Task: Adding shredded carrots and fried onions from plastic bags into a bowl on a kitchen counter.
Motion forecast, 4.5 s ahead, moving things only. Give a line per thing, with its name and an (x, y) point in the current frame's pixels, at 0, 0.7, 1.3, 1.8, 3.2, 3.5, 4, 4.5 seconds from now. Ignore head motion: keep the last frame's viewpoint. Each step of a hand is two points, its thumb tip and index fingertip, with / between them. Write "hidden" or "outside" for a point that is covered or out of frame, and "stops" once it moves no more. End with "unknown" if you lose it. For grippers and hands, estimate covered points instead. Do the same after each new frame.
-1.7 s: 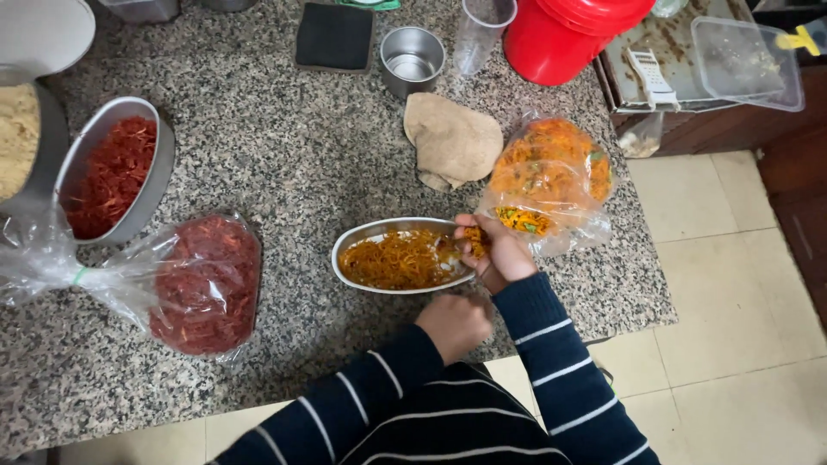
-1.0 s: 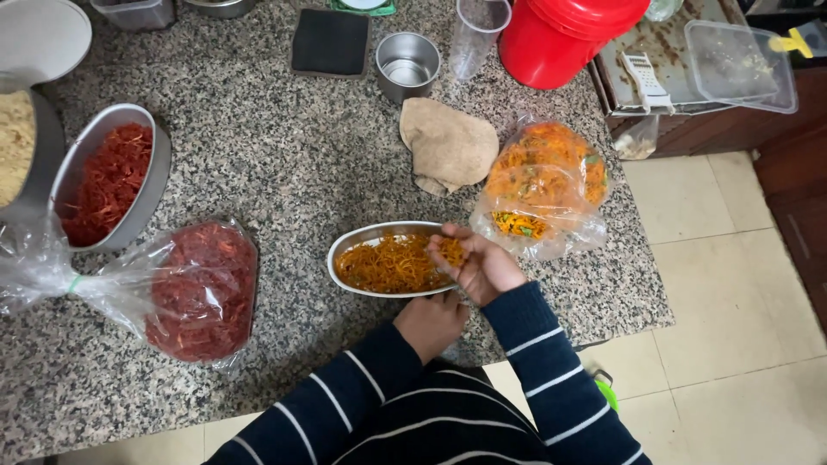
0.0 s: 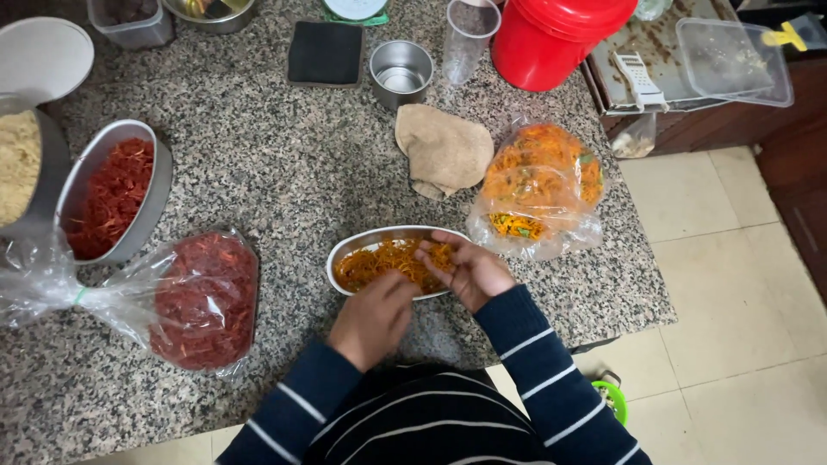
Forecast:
handful of orange shredded food: (439, 256) (421, 258) (426, 254) (426, 262) (420, 260) (417, 258) (422, 257) (417, 264)
left hand: (413, 301)/(420, 296) (406, 247)/(413, 243) (416, 257)/(420, 246) (400, 257)/(404, 250) (389, 245)/(395, 236) (384, 251)/(396, 247) (400, 250)/(400, 251) (407, 250)/(405, 262)
right hand: (451, 258)/(433, 233) (425, 245)/(418, 236) (421, 259)/(416, 235) (432, 259)/(420, 245) (424, 262)/(409, 247) (426, 253)/(415, 241) (431, 251)/(422, 240) (413, 257)/(414, 251)

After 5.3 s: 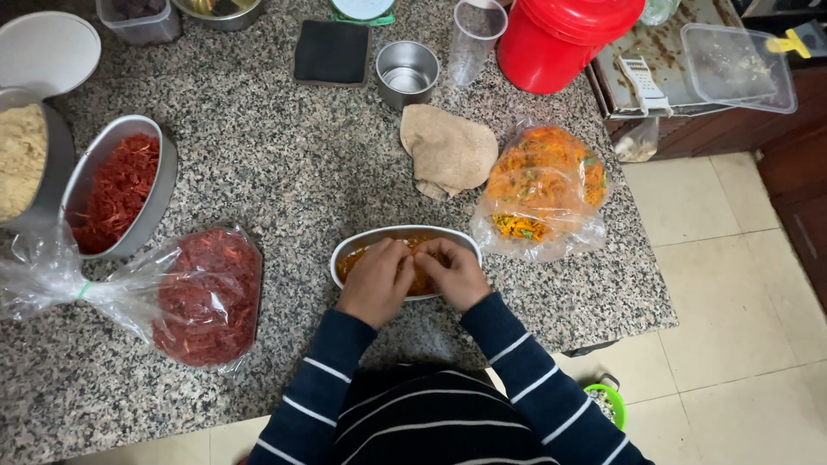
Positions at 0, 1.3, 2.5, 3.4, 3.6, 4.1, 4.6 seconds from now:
left hand: (410, 258)/(406, 268) (409, 261)/(407, 262) (395, 266)/(386, 272) (409, 262)/(410, 262) (413, 260)/(414, 261) (411, 264)/(407, 265) (395, 262)/(389, 271)
right hand: (414, 255)/(414, 253) (413, 250)/(416, 261) (428, 254)/(425, 268) (413, 260)/(416, 264) (420, 256)/(420, 262) (416, 258)/(417, 260) (425, 258)/(426, 257)

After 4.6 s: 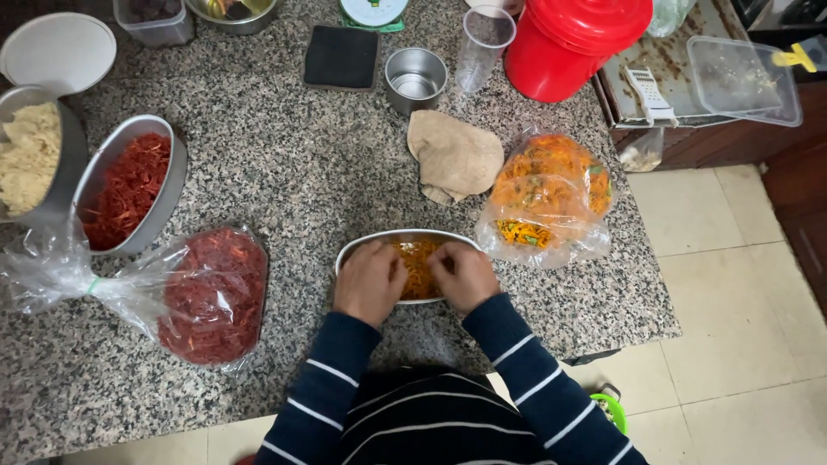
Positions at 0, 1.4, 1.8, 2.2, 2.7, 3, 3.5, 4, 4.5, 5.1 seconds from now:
left hand: (399, 264)/(393, 273) (425, 267)/(427, 260) (408, 256)/(408, 257) (390, 265)/(385, 267) (427, 265)/(424, 259) (404, 250)/(405, 255) (415, 252)/(412, 260) (417, 247)/(414, 269) (418, 263)/(416, 262) (422, 263)/(422, 266)
right hand: (429, 261)/(430, 260) (433, 263)/(426, 231) (424, 267)/(418, 253) (445, 261)/(440, 228) (437, 261)/(427, 235) (439, 256)/(425, 239) (412, 261)/(417, 242) (425, 261)/(419, 249) (435, 260)/(434, 235) (431, 259)/(431, 238)

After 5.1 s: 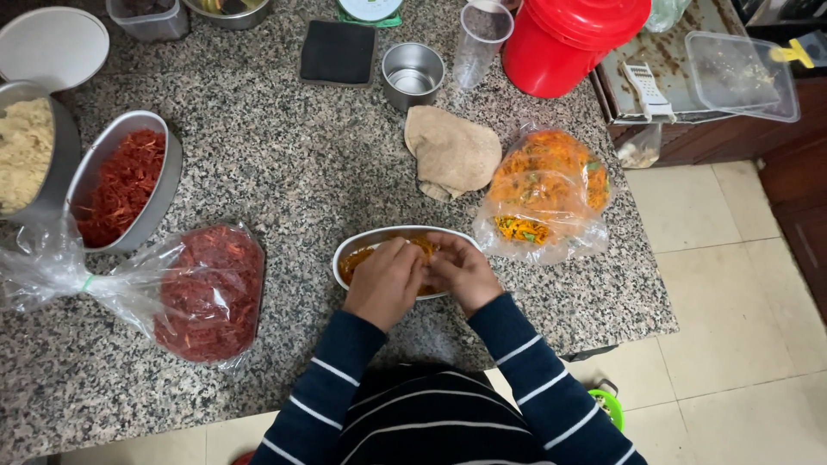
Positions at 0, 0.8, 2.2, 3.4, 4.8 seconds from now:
right hand: (429, 257)/(429, 236) (428, 266)/(422, 268) (421, 256)/(421, 258) (433, 255)/(433, 270) (415, 255)/(425, 255)

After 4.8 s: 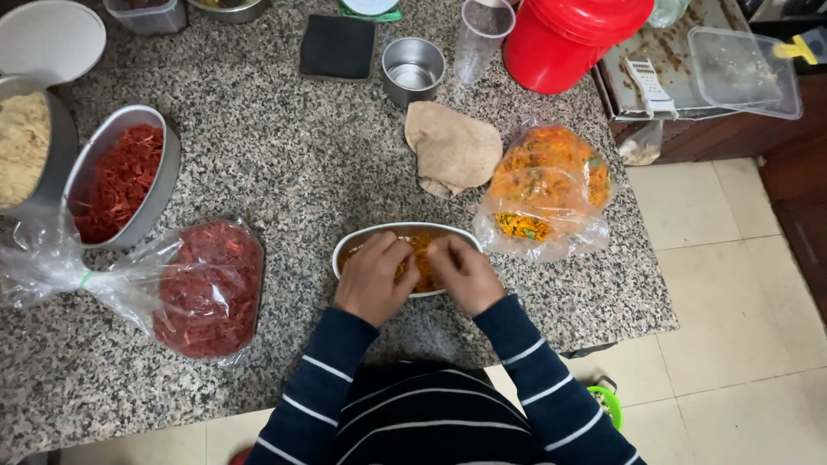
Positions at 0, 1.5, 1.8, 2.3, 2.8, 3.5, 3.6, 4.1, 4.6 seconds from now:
left hand: (414, 257)/(407, 264) (403, 244)/(409, 264) (399, 255)/(399, 256) (397, 253)/(414, 238) (409, 245)/(411, 235) (418, 255)/(416, 254) (419, 260)/(417, 258) (398, 257)/(393, 260) (423, 260)/(417, 257)
right hand: (416, 251)/(426, 252) (415, 263)/(416, 255) (437, 256)/(434, 250) (423, 261)/(418, 248) (422, 260)/(421, 255) (424, 254)/(417, 246) (422, 257)/(420, 250) (451, 241)/(444, 243) (436, 249)/(432, 245)

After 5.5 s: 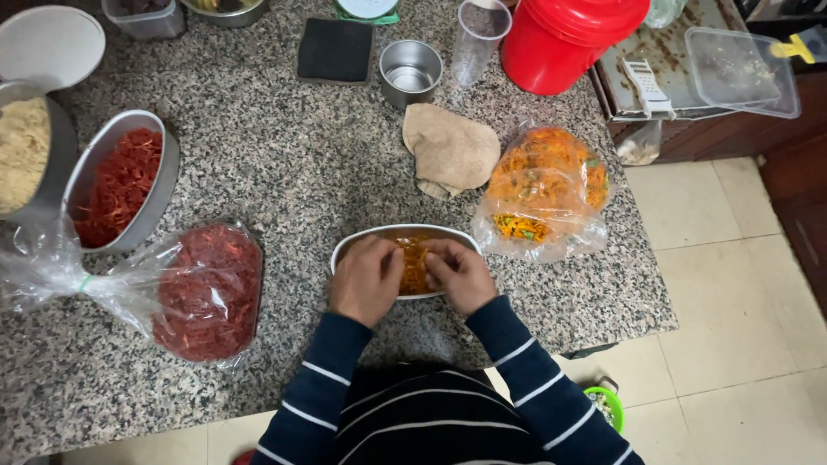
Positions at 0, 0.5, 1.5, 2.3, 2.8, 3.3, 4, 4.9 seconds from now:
left hand: (401, 248)/(399, 257) (396, 254)/(397, 253) (413, 261)/(409, 268) (399, 259)/(396, 268) (417, 260)/(418, 262) (414, 261)/(412, 262) (409, 263)/(408, 266) (405, 266)/(406, 263)
right hand: (427, 257)/(423, 246) (432, 267)/(422, 248) (421, 257)/(421, 256) (427, 260)/(426, 265) (424, 257)/(423, 264) (420, 256)/(423, 257) (426, 262)/(425, 268) (437, 257)/(426, 247)

